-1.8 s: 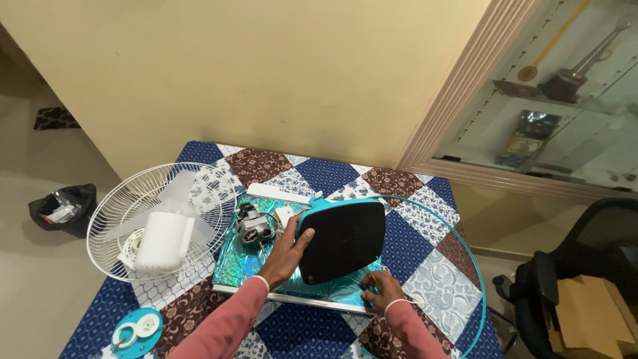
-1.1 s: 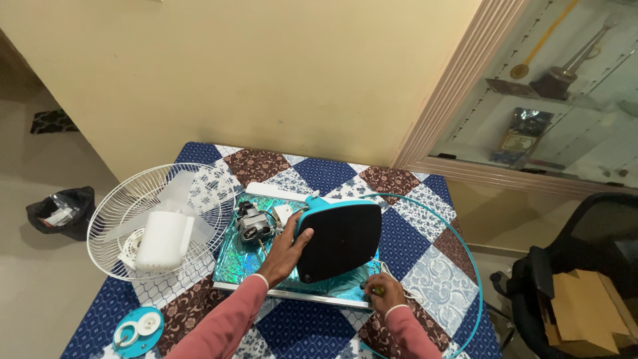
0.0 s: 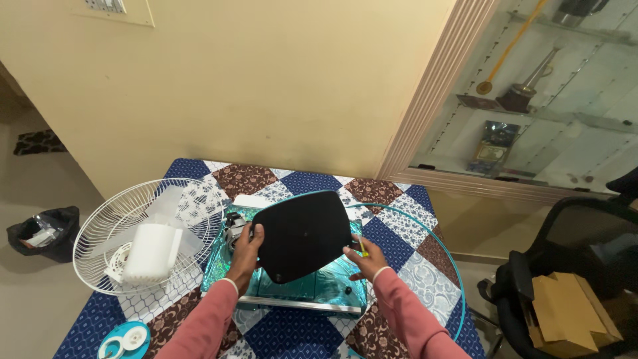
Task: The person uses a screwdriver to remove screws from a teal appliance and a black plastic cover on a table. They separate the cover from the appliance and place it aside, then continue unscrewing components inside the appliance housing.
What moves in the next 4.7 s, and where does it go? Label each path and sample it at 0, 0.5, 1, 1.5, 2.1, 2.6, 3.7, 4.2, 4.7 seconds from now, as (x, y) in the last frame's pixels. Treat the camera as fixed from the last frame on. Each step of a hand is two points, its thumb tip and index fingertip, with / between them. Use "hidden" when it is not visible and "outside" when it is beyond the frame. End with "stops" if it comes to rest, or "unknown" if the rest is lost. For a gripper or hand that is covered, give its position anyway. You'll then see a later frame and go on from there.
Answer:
teal fan body with black base cover: (302, 236) (295, 229) (312, 218) (315, 215) stops
yellow-handled screwdriver: (361, 247) (351, 233) (343, 229) (321, 265) (319, 267) (310, 268) stops
small black rubber foot: (278, 277) (274, 273) (301, 265) stops
left hand: (258, 223)/(257, 222) (262, 233)/(269, 238) (287, 231)/(288, 233) stops
right hand: (346, 250)/(352, 235) (341, 229)/(346, 227) (341, 234)/(339, 222) (324, 263)/(325, 263) (316, 267)/(318, 265) (312, 271)/(314, 272) (315, 268)/(315, 262) (320, 285)/(313, 270) (317, 269)/(316, 264)

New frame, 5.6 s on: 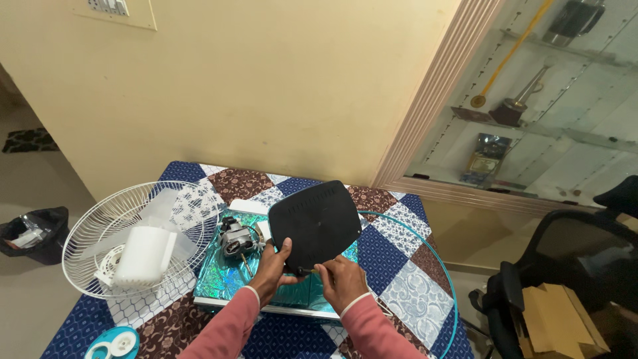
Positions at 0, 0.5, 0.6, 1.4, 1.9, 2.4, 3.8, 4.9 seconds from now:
teal fan body with black base cover: (314, 224) (313, 225) (313, 225) (312, 221) (312, 220) (308, 215) (311, 210) (323, 222)
small black rubber foot: (301, 270) (300, 270) (299, 270) (301, 266) (301, 266) (300, 262) (307, 256) (352, 297)
right hand: (318, 266)/(321, 268) (313, 276)/(308, 271) (307, 281)/(311, 264) (312, 269)/(318, 272) (310, 270)/(321, 272) (320, 273)/(317, 266) (310, 265)/(312, 254) (352, 296)/(353, 300)

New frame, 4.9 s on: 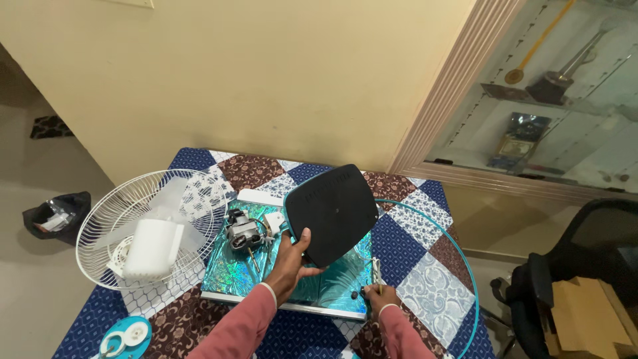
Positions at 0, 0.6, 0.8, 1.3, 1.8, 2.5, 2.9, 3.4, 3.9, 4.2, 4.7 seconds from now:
teal fan body with black base cover: (332, 214) (329, 215) (325, 218) (298, 217) (279, 221) (296, 217) stops
yellow-handled screwdriver: hidden hidden (392, 281) (363, 287) (364, 281) (365, 271) stops
left hand: (307, 229)/(304, 228) (299, 226)/(298, 226) (290, 225)/(292, 227) (247, 221)/(253, 227) (294, 249)/(275, 243) (308, 250)/(288, 241) stops
right hand: (365, 287)/(366, 291) (365, 290)/(367, 289) (374, 288)/(373, 285) (355, 242)/(347, 244) (334, 250)/(331, 249) (355, 269)/(356, 262) (359, 267)/(358, 263) stops

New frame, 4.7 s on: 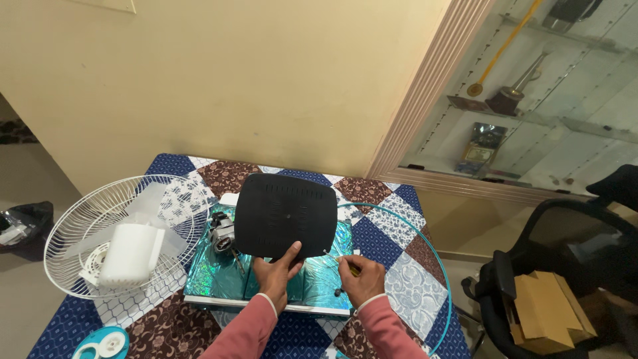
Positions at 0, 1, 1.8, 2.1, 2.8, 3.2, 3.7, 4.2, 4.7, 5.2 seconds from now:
teal fan body with black base cover: (285, 215) (292, 222) (291, 222) (288, 223) (281, 224) (280, 224) (278, 224) (279, 223) (277, 223) (272, 220)
yellow-handled screwdriver: (347, 264) (344, 261) (337, 260) (330, 262) (339, 275) (336, 277) (337, 277) (337, 273) stops
left hand: (299, 248)/(274, 239) (304, 253)/(291, 253) (294, 249)/(289, 253) (291, 247)/(287, 251) (286, 248)/(281, 250) (287, 247)/(281, 254) (284, 246)/(280, 254) (288, 247)/(281, 251) (285, 246)/(279, 243) (277, 243)/(273, 240)
right hand: (341, 259)/(342, 260) (342, 254)/(344, 259) (338, 266)/(336, 265) (332, 273)/(331, 266) (332, 276)/(339, 269) (326, 277)/(330, 268) (330, 274)/(335, 273) (329, 267)/(334, 267) stops

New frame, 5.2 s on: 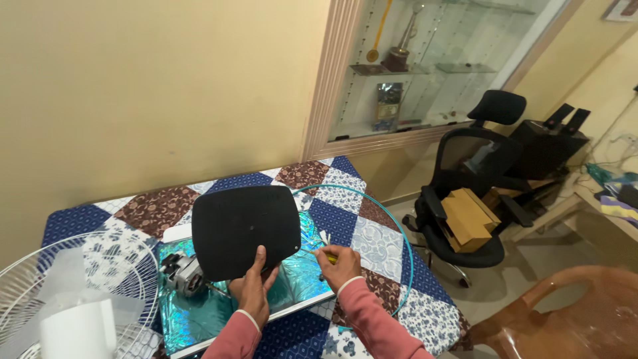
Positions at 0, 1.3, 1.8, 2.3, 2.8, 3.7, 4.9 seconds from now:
teal fan body with black base cover: (246, 231) (254, 230) (253, 231) (252, 229) (250, 213) (267, 237) (261, 236)
yellow-handled screwdriver: (322, 255) (316, 248) (312, 246) (312, 245) (318, 249) (328, 256) (319, 263)
left hand: (263, 251)/(253, 250) (269, 246)/(252, 250) (268, 247)/(251, 250) (268, 244)/(257, 248) (262, 232)/(259, 232) (286, 256)/(267, 256) (280, 253)/(263, 254)
right hand: (317, 250)/(321, 252) (317, 252)/(315, 249) (322, 258)/(314, 246) (311, 249)/(314, 249) (317, 284)/(312, 282) (327, 262)/(323, 268) (327, 258)/(319, 274)

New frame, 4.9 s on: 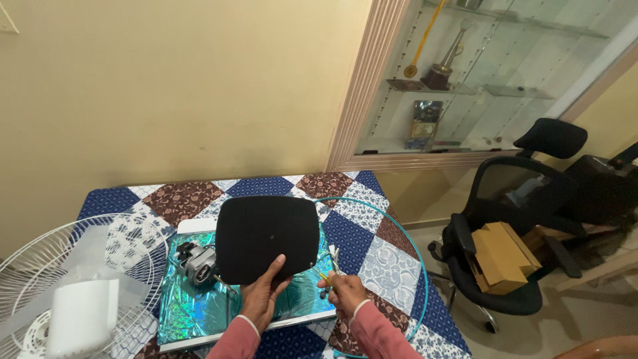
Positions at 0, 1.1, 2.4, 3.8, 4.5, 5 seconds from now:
yellow-handled screwdriver: (323, 276) (326, 276) (317, 267) (320, 265) (315, 263) (315, 260)
right hand: (331, 272)/(321, 288) (331, 268)/(323, 284) (319, 277)/(323, 270) (320, 265)/(330, 270) (315, 272)/(320, 266) (322, 283)/(312, 261)

